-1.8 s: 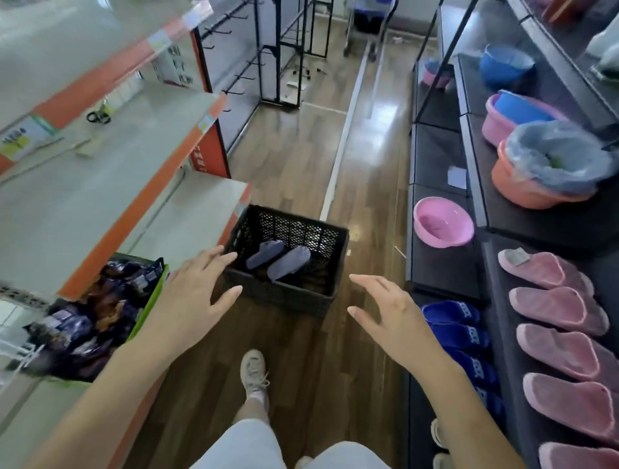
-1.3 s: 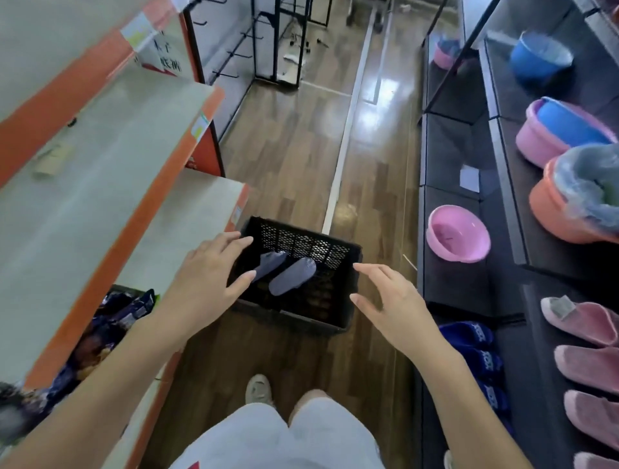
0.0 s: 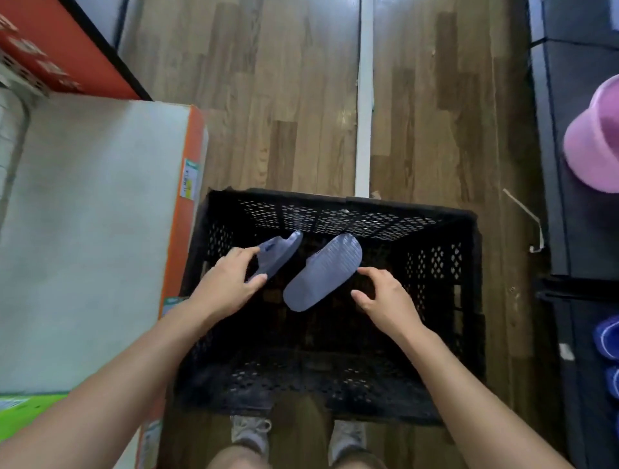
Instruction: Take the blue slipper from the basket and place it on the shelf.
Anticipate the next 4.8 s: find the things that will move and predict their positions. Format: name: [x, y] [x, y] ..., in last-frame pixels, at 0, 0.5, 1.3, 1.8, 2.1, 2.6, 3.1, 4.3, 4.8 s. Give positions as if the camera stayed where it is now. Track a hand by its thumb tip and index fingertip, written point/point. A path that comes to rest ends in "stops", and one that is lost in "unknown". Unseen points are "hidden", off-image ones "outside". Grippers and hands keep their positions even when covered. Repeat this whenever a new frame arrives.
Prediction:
light blue slipper: [277, 255] [273, 261] [266, 285] [248, 314] hidden hidden hidden hidden hidden
light blue slipper: [323, 272] [322, 272] [352, 283] [556, 306] hidden hidden hidden hidden hidden
left hand: [265, 271]/[258, 243] [275, 265]/[258, 236] [271, 288]/[255, 266] [240, 343]/[221, 221] unknown
right hand: [351, 289]/[358, 265] [337, 261]/[360, 249] [366, 288]/[374, 286] outside unknown

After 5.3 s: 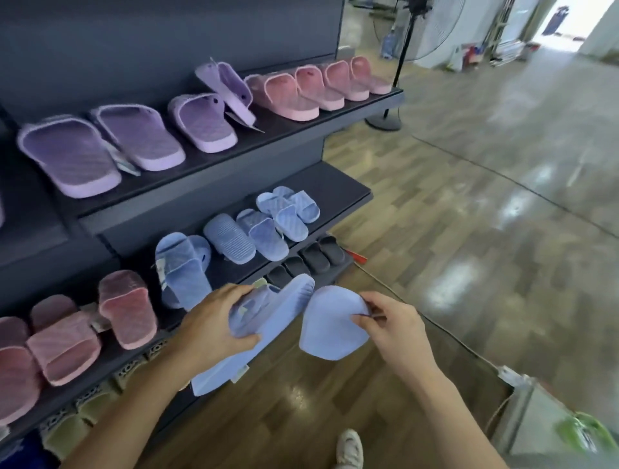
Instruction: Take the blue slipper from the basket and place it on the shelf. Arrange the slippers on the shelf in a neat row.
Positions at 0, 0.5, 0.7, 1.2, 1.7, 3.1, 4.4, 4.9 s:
light blue slipper: [258, 330] [351, 257] [349, 233] [340, 200] [332, 192] [334, 184] stops
light blue slipper: [334, 322] [415, 238] [406, 215] [383, 160] [360, 156] [356, 163] stops
left hand: [266, 334]/[261, 285] [373, 247]/[347, 225] [366, 224]/[347, 200] [352, 182]/[334, 172] [338, 174]/[319, 172] [338, 174]/[324, 165] [393, 81]/[369, 75] [376, 73]/[350, 69]
right hand: [356, 318]/[350, 300] [431, 236]/[425, 226] [421, 212]/[416, 205] [397, 165]/[397, 158] [373, 160]/[375, 159] [362, 180]/[353, 169] [406, 86]/[397, 68] [378, 82]/[372, 65]

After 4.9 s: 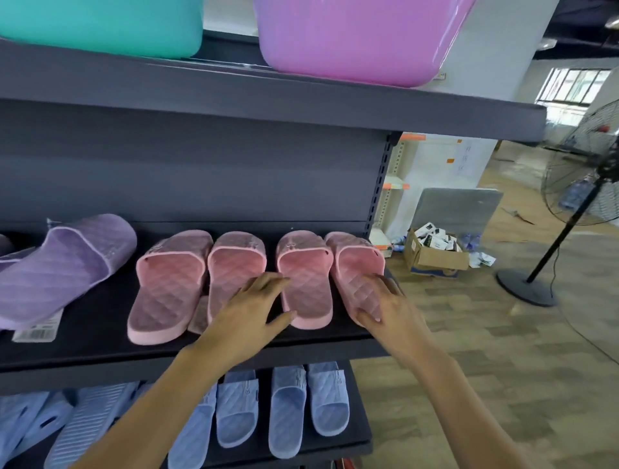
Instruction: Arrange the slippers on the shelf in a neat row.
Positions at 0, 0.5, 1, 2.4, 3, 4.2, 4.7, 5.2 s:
pink quilted slipper: [358, 276] [358, 282] [349, 285] [349, 273] [348, 267] stops
pink quilted slipper: [235, 271] [235, 271] [235, 271] [235, 271] [235, 271] [230, 284] [222, 283] [235, 285]
pink quilted slipper: [169, 286] [169, 286] [169, 286] [169, 286] [169, 286] [169, 288] [167, 286] [151, 281]
left hand: [300, 313]/[295, 275] [328, 252]/[320, 234] [310, 252]/[305, 257] [310, 271]/[277, 235] [308, 273]/[286, 233] [179, 258]/[186, 251] [169, 258]/[179, 252] [171, 271]/[184, 266]
right hand: [354, 309]/[360, 274] [346, 263]/[353, 234] [340, 249]/[345, 237] [354, 275]/[373, 237] [347, 270]/[364, 232] [196, 288]/[234, 240] [188, 278]/[233, 241] [260, 261]/[242, 245]

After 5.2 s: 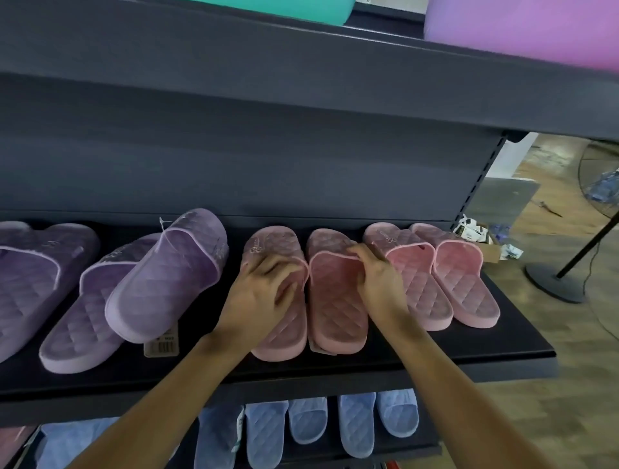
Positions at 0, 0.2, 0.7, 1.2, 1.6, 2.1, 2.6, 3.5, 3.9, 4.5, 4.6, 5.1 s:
pink quilted slipper: [337, 291] [351, 290] [352, 290] [355, 294] [334, 293] [335, 291] [339, 276] stops
pink quilted slipper: [278, 293] [279, 293] [281, 293] [281, 293] [281, 293] [278, 291] [284, 273] [286, 274] [286, 267] stops
purple quilted slipper: [168, 275] [168, 275] [168, 275] [168, 275] [168, 275] [168, 275] [168, 275] [168, 275] [168, 275] [168, 275] [168, 275] [191, 274]
left hand: [290, 281]/[297, 273] [304, 285]/[303, 287] [330, 340]/[337, 316] [285, 270]/[289, 272] [280, 316]/[269, 311] [325, 310]/[274, 268] [342, 334]/[299, 263] [346, 329]/[301, 264] [320, 302]/[290, 271] [136, 279]/[136, 251] [122, 273]/[128, 253] [119, 288]/[141, 273]
right hand: [368, 268]/[347, 249] [381, 259]/[360, 247] [372, 262]/[359, 246] [383, 258]/[364, 245] [357, 265]/[356, 245] [336, 305]/[372, 260] [345, 287]/[374, 245] [349, 285]/[378, 245] [343, 291]/[356, 245] [219, 280]/[229, 235] [201, 276]/[211, 235] [214, 255]/[211, 259]

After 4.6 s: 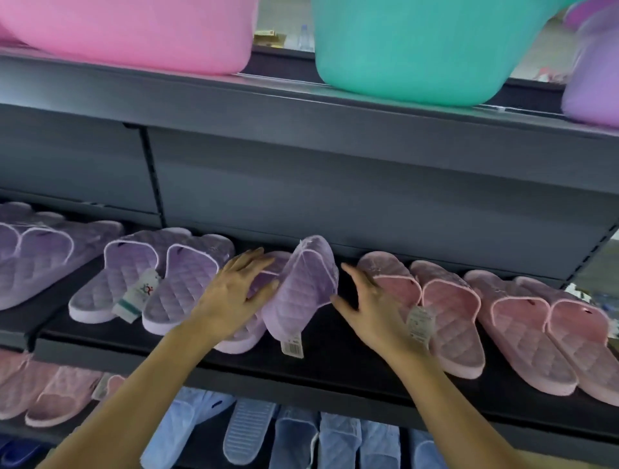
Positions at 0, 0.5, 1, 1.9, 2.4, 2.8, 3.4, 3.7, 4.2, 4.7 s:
purple quilted slipper: [301, 287] [305, 289] [323, 274] [320, 257] [336, 273] [320, 253] [333, 280] [343, 302] [338, 307] [331, 309]
left hand: [284, 280]/[272, 265] [266, 292]/[275, 283] [288, 243]/[295, 240] [339, 240]/[328, 215] [322, 244]/[326, 249] [320, 238]/[310, 241] [294, 281]/[299, 268] [286, 292]/[292, 272] [286, 345]/[301, 342] [220, 294]/[240, 295]
right hand: [331, 293]/[340, 259] [334, 277]/[329, 280] [340, 268]/[330, 262] [313, 262]/[315, 248] [359, 273]/[338, 265] [308, 301]/[347, 255] [354, 284]/[341, 277] [362, 308]/[353, 304] [359, 314]/[352, 308] [350, 320]/[340, 314]

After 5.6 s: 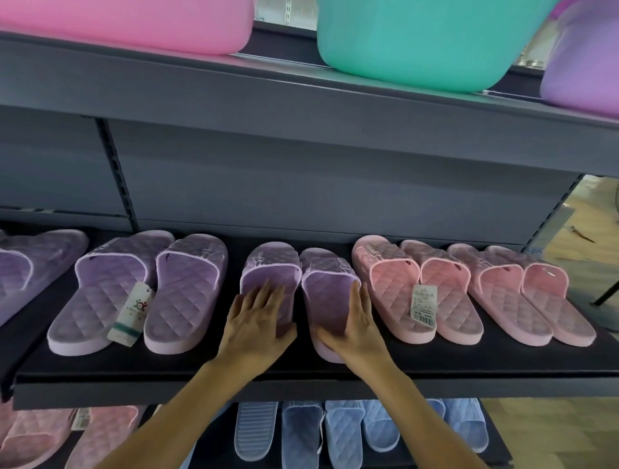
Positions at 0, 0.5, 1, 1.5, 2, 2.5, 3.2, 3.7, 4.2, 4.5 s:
purple quilted slipper: [330, 302] [326, 279] stops
purple quilted slipper: [268, 293] [274, 275] stops
purple quilted slipper: [186, 293] [186, 293] [186, 293] [186, 293] [186, 293] [186, 293] [178, 288] [174, 289] [189, 287] [183, 283]
purple quilted slipper: [107, 292] [107, 292] [107, 292] [107, 292] [107, 292] [107, 292] [98, 290] [92, 290] [88, 280] [86, 277]
left hand: [294, 327]/[285, 275] [300, 295]/[290, 264] [300, 318]/[282, 296] [311, 313]/[289, 281] [242, 303]/[231, 273] [126, 302]/[138, 272] [126, 284]/[127, 288] [102, 310]/[114, 291] [92, 342]/[141, 278] [86, 345]/[142, 269]
right hand: [310, 323]/[358, 272] [304, 296]/[355, 259] [304, 295]/[354, 259] [301, 294]/[348, 257] [290, 304]/[310, 253] [179, 298]/[200, 248] [129, 309]/[176, 291] [113, 320]/[169, 282] [141, 330]/[183, 279] [122, 306]/[184, 275]

